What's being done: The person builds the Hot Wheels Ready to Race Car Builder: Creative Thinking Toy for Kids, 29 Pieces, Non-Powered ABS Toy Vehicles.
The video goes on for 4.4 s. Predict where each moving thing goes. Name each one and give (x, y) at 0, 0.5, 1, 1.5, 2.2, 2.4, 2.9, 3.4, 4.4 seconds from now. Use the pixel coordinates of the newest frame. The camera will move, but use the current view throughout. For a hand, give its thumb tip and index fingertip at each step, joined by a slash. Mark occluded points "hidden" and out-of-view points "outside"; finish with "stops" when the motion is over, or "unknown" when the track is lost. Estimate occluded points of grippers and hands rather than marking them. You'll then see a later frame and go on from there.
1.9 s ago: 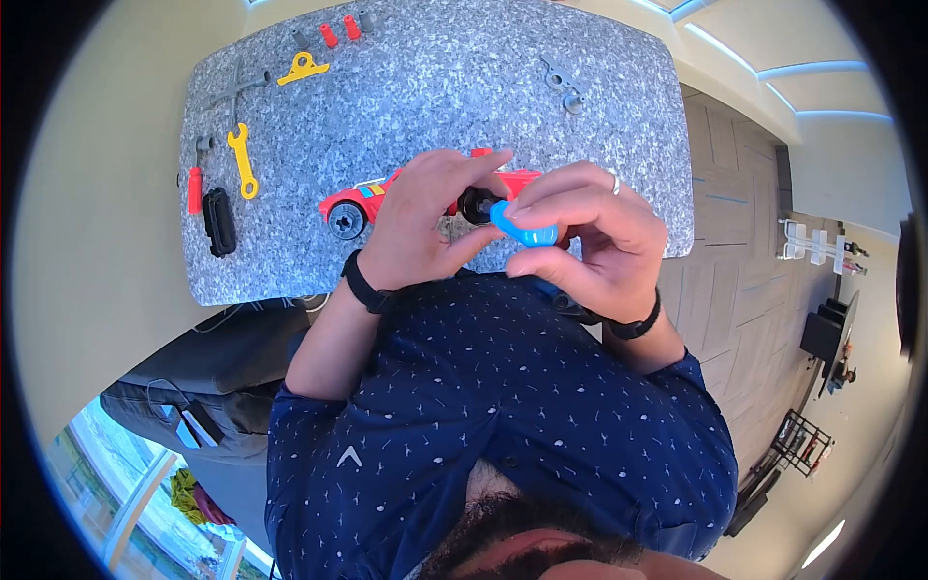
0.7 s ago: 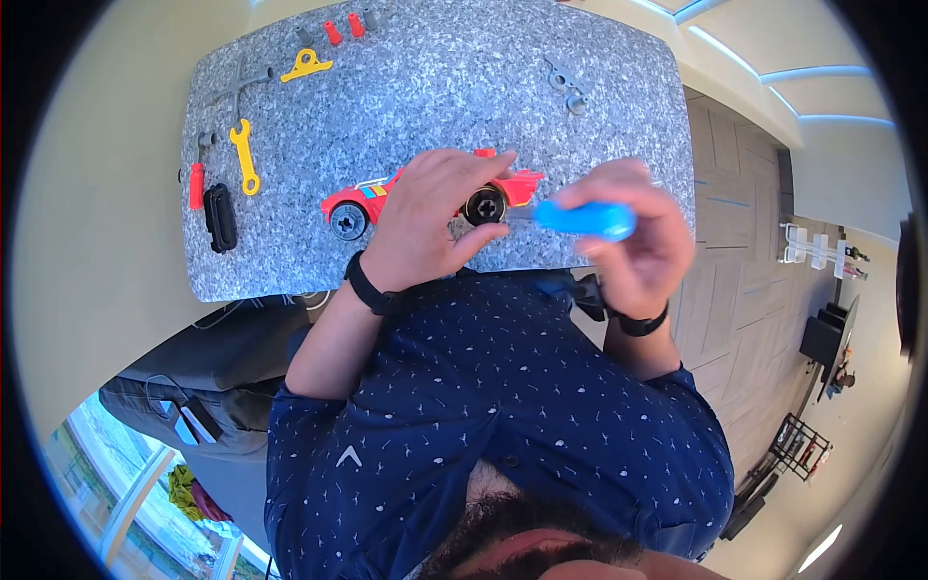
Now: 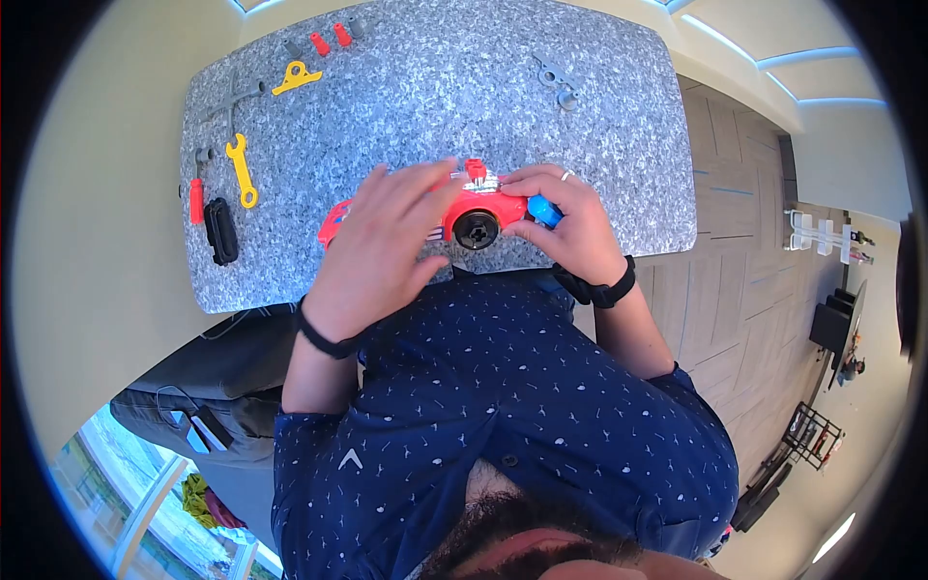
red and yellow toy car: (432, 215) (427, 219) (442, 182) (448, 181) (365, 124) (341, 154) (340, 150) (351, 157) (353, 157)
blue-handled toy screwdriver: (541, 210) (545, 221) (554, 192) (591, 123) (554, 76) (543, 73) (516, 126) (446, 220) (565, 114)
gray toy bumper with ring mount: (550, 77) (550, 77) (550, 77) (550, 77) (544, 68) (531, 80) (473, 140) (412, 215) (416, 214)
left hand: (435, 257)/(463, 176) (382, 267)/(346, 200) (398, 230)/(360, 154) (422, 236)/(432, 146) (389, 211)/(371, 147) (335, 209)/(357, 146) (326, 188)/(354, 143) (339, 198)/(373, 163) (337, 194)/(368, 162)
right hand: (509, 231)/(510, 193) (509, 243)/(517, 194) (525, 195)/(531, 167) (575, 127)/(575, 102) (557, 83)/(549, 65) (554, 71)/(539, 66) (468, 151)/(479, 119) (415, 225)/(413, 195) (545, 116)/(543, 92)

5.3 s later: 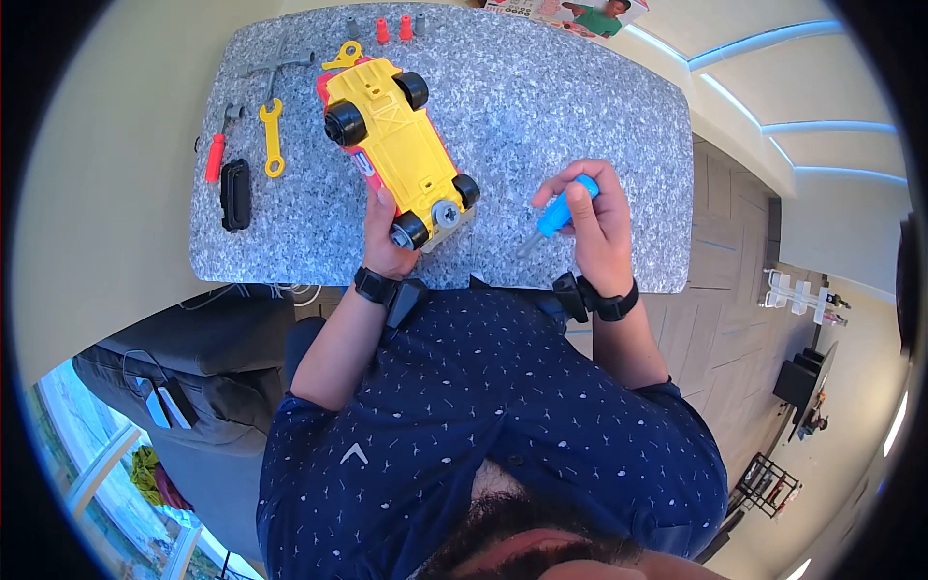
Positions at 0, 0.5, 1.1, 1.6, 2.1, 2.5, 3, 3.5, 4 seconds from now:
red and yellow toy car: (399, 152) (395, 149) (402, 149) (402, 148) (403, 147) (402, 145) (404, 146) (479, 108) (494, 125)
blue-handled toy screwdriver: (555, 217) (500, 223) (504, 231) (503, 235) (501, 238) (498, 235) (497, 236) (591, 186) (590, 177)
left hand: (380, 189)/(400, 154) (372, 189)/(402, 158) (378, 193)/(403, 160) (380, 194)/(402, 158) (379, 193)/(400, 156) (379, 192)/(405, 159) (394, 197)/(392, 154) (447, 168)/(446, 83) (467, 154)/(507, 98)
right hand: (562, 190)/(560, 173) (504, 241)/(508, 219) (507, 236)/(516, 200) (505, 246)/(515, 198) (498, 248)/(507, 212) (494, 249)/(497, 226) (488, 242)/(498, 231) (584, 192)/(591, 182) (585, 170)/(600, 165)

